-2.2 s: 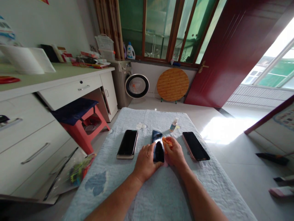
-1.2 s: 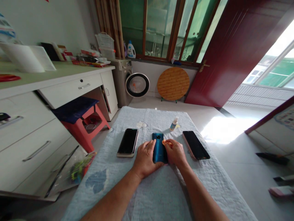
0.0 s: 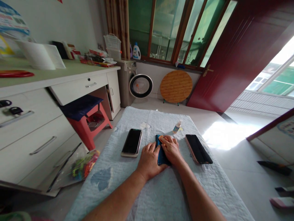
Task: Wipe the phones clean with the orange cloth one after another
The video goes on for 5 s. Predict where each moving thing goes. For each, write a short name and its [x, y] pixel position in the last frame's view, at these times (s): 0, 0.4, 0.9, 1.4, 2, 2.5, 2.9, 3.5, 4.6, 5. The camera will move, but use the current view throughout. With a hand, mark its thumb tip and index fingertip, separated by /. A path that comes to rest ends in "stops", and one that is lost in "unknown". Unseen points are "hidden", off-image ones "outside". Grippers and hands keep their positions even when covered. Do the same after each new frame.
orange cloth: [161, 139] [164, 138] [162, 138] [162, 139] [159, 135] [158, 134] [162, 134] [160, 135] [166, 146] [167, 150]
right hand: [163, 144]/[159, 138] [165, 143]/[162, 137] [162, 144]/[158, 139] [162, 144]/[159, 139] [160, 138]/[156, 136] [159, 135]/[158, 137] [163, 135]/[162, 136] [161, 134]/[161, 137] [168, 147]/[167, 149] [169, 152]/[168, 153]

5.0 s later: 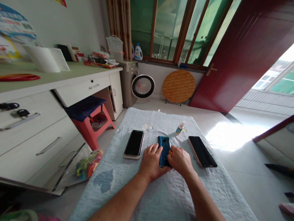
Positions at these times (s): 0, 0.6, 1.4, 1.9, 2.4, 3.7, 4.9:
orange cloth: [170, 152] [169, 147] [164, 138] [164, 140] [160, 135] [163, 136] [160, 151]
left hand: [170, 170]/[163, 148] [169, 168]/[163, 148] [171, 169]/[164, 148] [171, 169]/[164, 148] [170, 169]/[164, 148] [168, 169]/[159, 139] [168, 167]/[159, 139]
right hand: [171, 154]/[171, 155] [170, 148]/[168, 149] [166, 142]/[162, 139] [166, 144]/[162, 143] [160, 139]/[158, 138] [163, 137]/[161, 140] [162, 153]/[158, 157]

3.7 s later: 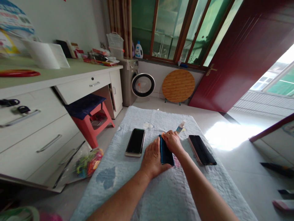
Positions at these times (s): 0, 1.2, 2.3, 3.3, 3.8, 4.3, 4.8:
orange cloth: [164, 135] [161, 149] [164, 157] [170, 141] [174, 157] [166, 156] [168, 147]
left hand: [169, 167]/[160, 138] [169, 164]/[161, 138] [166, 165]/[160, 138] [167, 165]/[162, 139] [168, 166]/[161, 139] [163, 163]/[162, 140] [164, 151]/[161, 139]
right hand: [164, 136]/[162, 138] [163, 152]/[159, 155] [167, 157]/[164, 162] [170, 144]/[167, 142] [175, 159]/[174, 163] [167, 156]/[166, 163] [169, 150]/[166, 153]

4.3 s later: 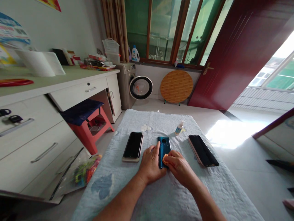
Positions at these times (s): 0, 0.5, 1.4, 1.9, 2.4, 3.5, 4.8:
orange cloth: [165, 160] [167, 150] [175, 169] [165, 151] [169, 147] [180, 149] [187, 155]
left hand: [163, 167]/[160, 143] [162, 155]/[159, 142] [160, 156]/[164, 149] [159, 156]/[162, 146] [159, 157]/[163, 147] [168, 164]/[162, 146] [169, 166]/[163, 149]
right hand: [166, 160]/[165, 166] [168, 153]/[165, 156] [177, 170]/[172, 173] [166, 152]/[163, 155] [172, 149]/[168, 151] [180, 151]/[178, 150] [169, 158]/[168, 153]

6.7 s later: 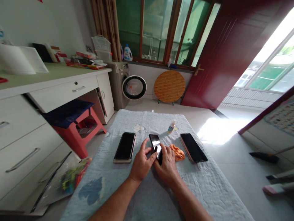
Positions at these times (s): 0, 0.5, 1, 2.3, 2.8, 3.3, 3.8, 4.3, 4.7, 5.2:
blue-backed smartphone: [156, 148] [156, 148] [186, 138] [191, 144] [191, 145] [194, 146] stops
orange cloth: [177, 153] [177, 153] [177, 153] [177, 153] [177, 153] [173, 150] [171, 150] stops
black smartphone: [125, 146] [125, 146] [125, 146] [125, 146] [125, 146] [125, 146] [128, 143] [127, 144] [129, 144] [148, 149]
left hand: [156, 153]/[149, 138] [156, 152]/[149, 139] [157, 154]/[153, 141] [157, 155]/[158, 149] [157, 156]/[157, 149] [155, 158]/[161, 151] [135, 143]/[129, 133] [132, 146]/[126, 137] [132, 147]/[128, 136] [150, 156]/[149, 142]
right hand: [157, 158]/[159, 144] [157, 160]/[161, 141] [183, 144]/[191, 133] [189, 149]/[195, 140] [189, 149]/[195, 141] [173, 148]/[173, 142] [171, 152]/[170, 148] [172, 150]/[170, 144] [172, 150]/[168, 147] [171, 150]/[168, 151]

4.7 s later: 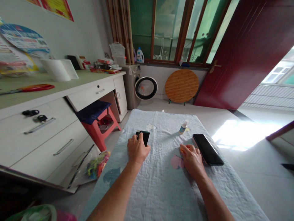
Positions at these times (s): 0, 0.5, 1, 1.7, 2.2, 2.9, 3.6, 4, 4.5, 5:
orange cloth: [181, 149] [183, 150] [179, 150] [172, 146] [174, 164] [172, 141] [171, 139] [169, 137] [166, 137] [173, 148]
black smartphone: [142, 141] [160, 147] [164, 153] [168, 154] stops
left hand: [145, 144]/[141, 134] [162, 154]/[161, 141] [170, 163]/[163, 149] [171, 169]/[167, 150] [174, 166]/[166, 148] stops
right hand: [183, 150]/[179, 147] [183, 151]/[180, 151] [178, 148]/[175, 148] [173, 148]/[169, 147] [175, 166]/[170, 167] [172, 141]/[170, 142] [171, 140]/[169, 141] [171, 139]/[168, 140] [168, 138]/[166, 139] [174, 146]/[173, 149]

